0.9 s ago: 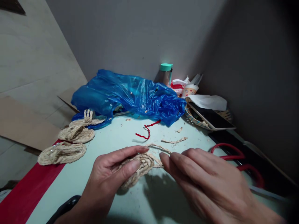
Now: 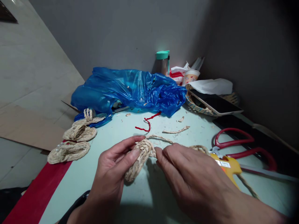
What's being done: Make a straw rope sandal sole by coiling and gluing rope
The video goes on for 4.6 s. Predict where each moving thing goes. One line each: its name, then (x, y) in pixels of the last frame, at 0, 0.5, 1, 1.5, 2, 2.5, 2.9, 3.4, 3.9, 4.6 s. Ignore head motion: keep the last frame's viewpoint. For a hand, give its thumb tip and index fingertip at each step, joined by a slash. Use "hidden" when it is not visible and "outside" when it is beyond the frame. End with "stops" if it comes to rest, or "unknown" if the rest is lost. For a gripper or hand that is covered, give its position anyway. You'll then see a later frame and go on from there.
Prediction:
coiled straw rope sandal sole: (140, 159) (140, 161) (141, 160) (144, 160) (144, 159) (145, 160) (145, 159) (143, 155) (144, 153) (149, 164)
left hand: (142, 148)/(141, 137) (143, 148)/(142, 137) (144, 148)/(142, 137) (146, 149)/(142, 138) (148, 148)/(143, 138) (149, 149)/(144, 139) (149, 148)/(143, 138) (145, 145)/(138, 135) (145, 151)/(135, 132) (130, 142)/(134, 140)
right hand: (170, 153)/(166, 172) (166, 167)/(157, 170) (169, 171)/(155, 170) (169, 173)/(156, 166) (167, 176)/(157, 168) (169, 176)/(157, 171) (168, 176)/(157, 172) (152, 170)/(147, 156) (157, 166)/(143, 153) (163, 171)/(160, 177)

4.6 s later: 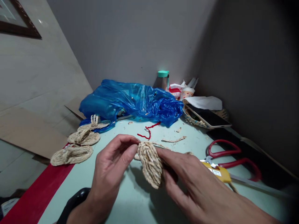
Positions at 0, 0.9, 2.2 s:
coiled straw rope sandal sole: (150, 164) (150, 172) (164, 195)
left hand: (136, 144)/(139, 143) (146, 164)/(154, 158) (149, 179)/(156, 176)
right hand: (162, 171)/(160, 176) (167, 185)/(156, 179) (167, 165)/(159, 166)

